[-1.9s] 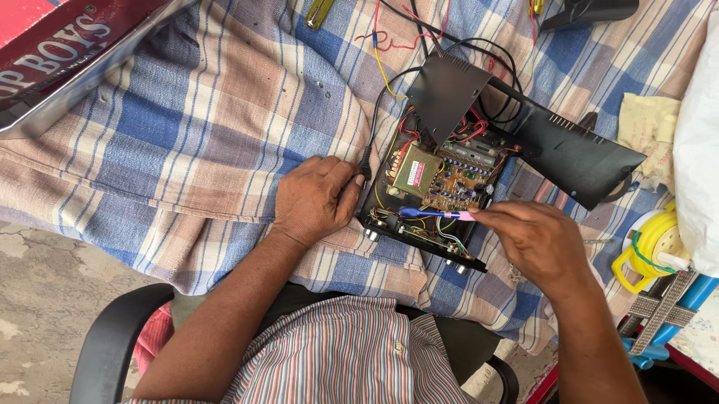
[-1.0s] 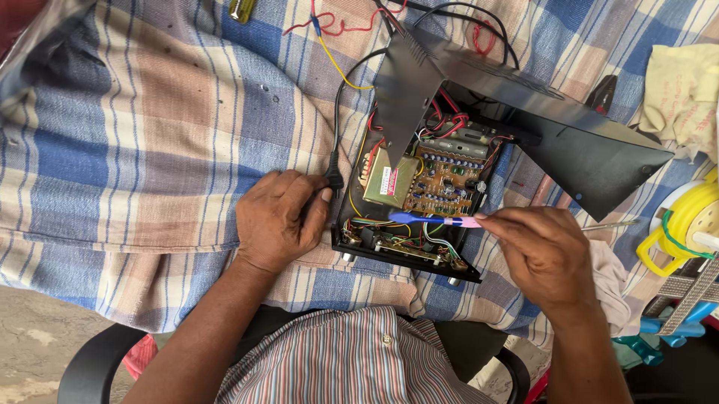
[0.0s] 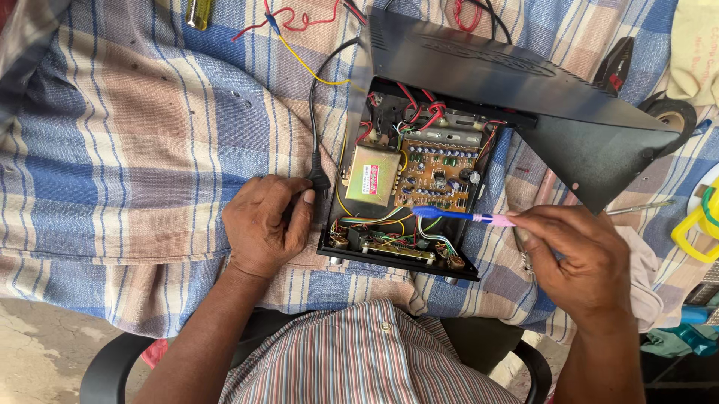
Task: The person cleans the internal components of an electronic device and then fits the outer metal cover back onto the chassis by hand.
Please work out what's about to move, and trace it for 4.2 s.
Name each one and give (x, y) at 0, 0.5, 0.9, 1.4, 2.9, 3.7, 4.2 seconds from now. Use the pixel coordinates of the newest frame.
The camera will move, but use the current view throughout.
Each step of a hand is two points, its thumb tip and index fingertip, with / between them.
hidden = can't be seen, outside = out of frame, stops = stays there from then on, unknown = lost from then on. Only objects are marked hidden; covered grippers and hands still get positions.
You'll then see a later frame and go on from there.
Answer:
blue and pink toothbrush: (482, 219) (513, 225) (505, 231) (515, 224) (513, 230) (511, 217) (516, 230)
right hand: (525, 233)/(516, 216) (551, 230)/(543, 218) (551, 233)/(539, 223) (559, 234)/(542, 223) (564, 231)/(539, 225) (566, 209)/(539, 207) (586, 250)/(547, 232)

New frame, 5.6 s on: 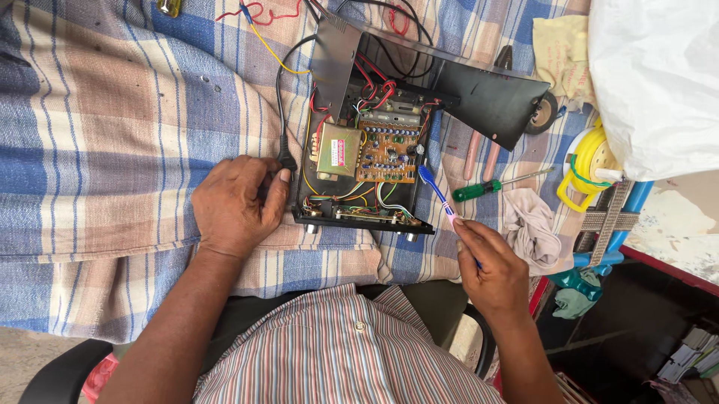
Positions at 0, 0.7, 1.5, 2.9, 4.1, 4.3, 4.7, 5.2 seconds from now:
blue and pink toothbrush: (448, 209) (439, 235) (441, 230) (436, 163) (440, 177) (440, 174) (452, 156) (475, 167)
left hand: (283, 171)/(274, 171) (283, 168)/(271, 168) (284, 169)/(272, 168) (284, 171)/(272, 170) (274, 176)/(265, 181) (278, 177)/(269, 169) (273, 176)/(264, 184) (276, 173)/(268, 173)
right hand: (462, 245)/(458, 222) (465, 266)/(450, 248) (478, 244)/(461, 237) (461, 144)/(454, 146) (466, 173)/(451, 166) (459, 166)/(447, 159) (462, 150)/(468, 119) (516, 161)/(513, 162)

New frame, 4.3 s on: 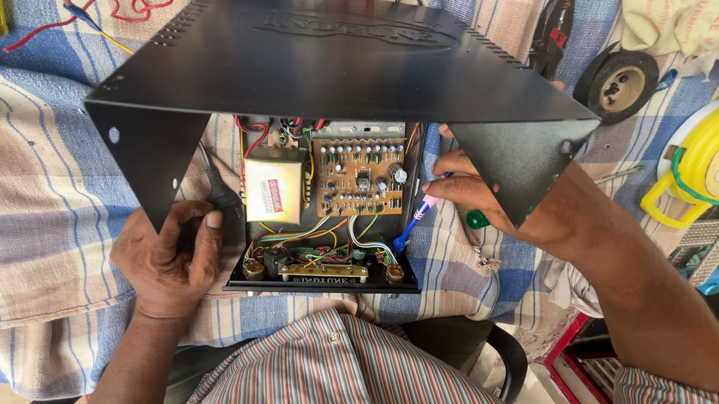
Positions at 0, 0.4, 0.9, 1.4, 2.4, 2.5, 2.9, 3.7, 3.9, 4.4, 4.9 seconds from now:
blue and pink toothbrush: (421, 211) (439, 188) (485, 193) (459, 257) (461, 260) (463, 258) (444, 266) (436, 234) (409, 245) (464, 232) (434, 224)
left hand: (213, 210)/(197, 205) (212, 206)/(201, 216) (210, 205)/(198, 208) (206, 215)/(194, 221) (211, 224)/(198, 229) (213, 221)/(200, 227) (212, 217)/(202, 217) (209, 219)/(198, 219) (212, 219)/(200, 223) (203, 230)/(191, 236) (187, 248)/(172, 250)
right hand: (453, 197)/(434, 189) (457, 175)/(468, 129) (552, 188)/(546, 193) (508, 283)/(495, 268) (505, 277)/(499, 266) (508, 276)/(504, 263) (502, 281)/(493, 266) (492, 250)/(486, 233) (467, 268)/(458, 251) (495, 268)/(496, 250) (447, 262)/(444, 247)

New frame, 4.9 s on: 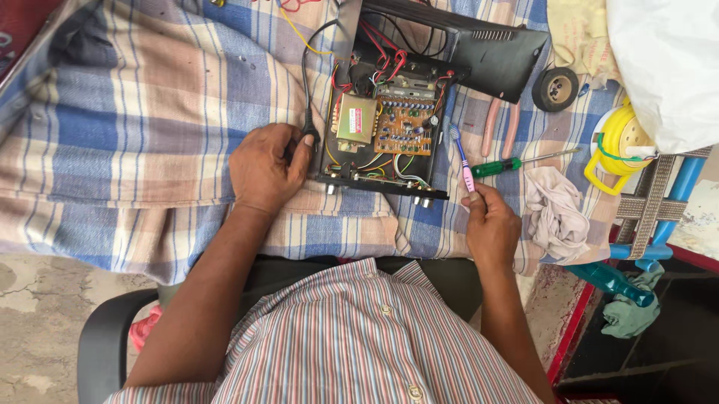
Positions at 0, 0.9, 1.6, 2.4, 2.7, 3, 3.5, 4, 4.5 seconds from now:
blue and pink toothbrush: (465, 165) (465, 157) (461, 173) (454, 184) stops
left hand: (308, 138)/(295, 143) (300, 169)/(295, 165) (307, 156)/(306, 150) (324, 154)/(323, 152) (327, 154)/(327, 148) (330, 156)/(326, 148) (336, 161)/(329, 138) (333, 157)/(327, 135) (340, 155)/(334, 148)
right hand: (476, 194)/(473, 185) (465, 185)/(471, 176) (456, 194)/(464, 187) (451, 206)/(457, 200) stops

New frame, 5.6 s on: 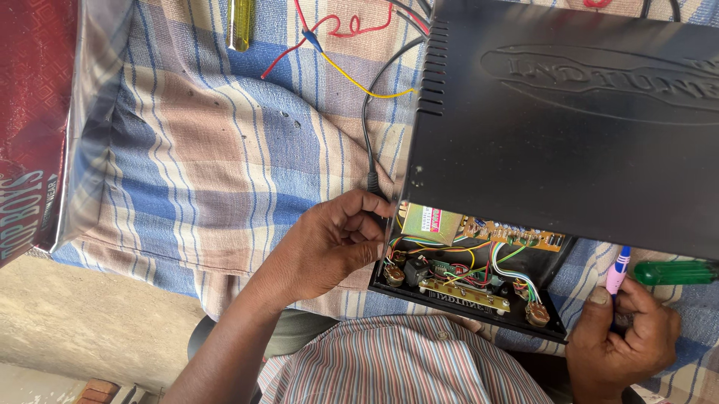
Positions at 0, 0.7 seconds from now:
blue and pink toothbrush: (621, 264) (634, 273)
left hand: (386, 247)/(392, 218) (393, 265)/(409, 229)

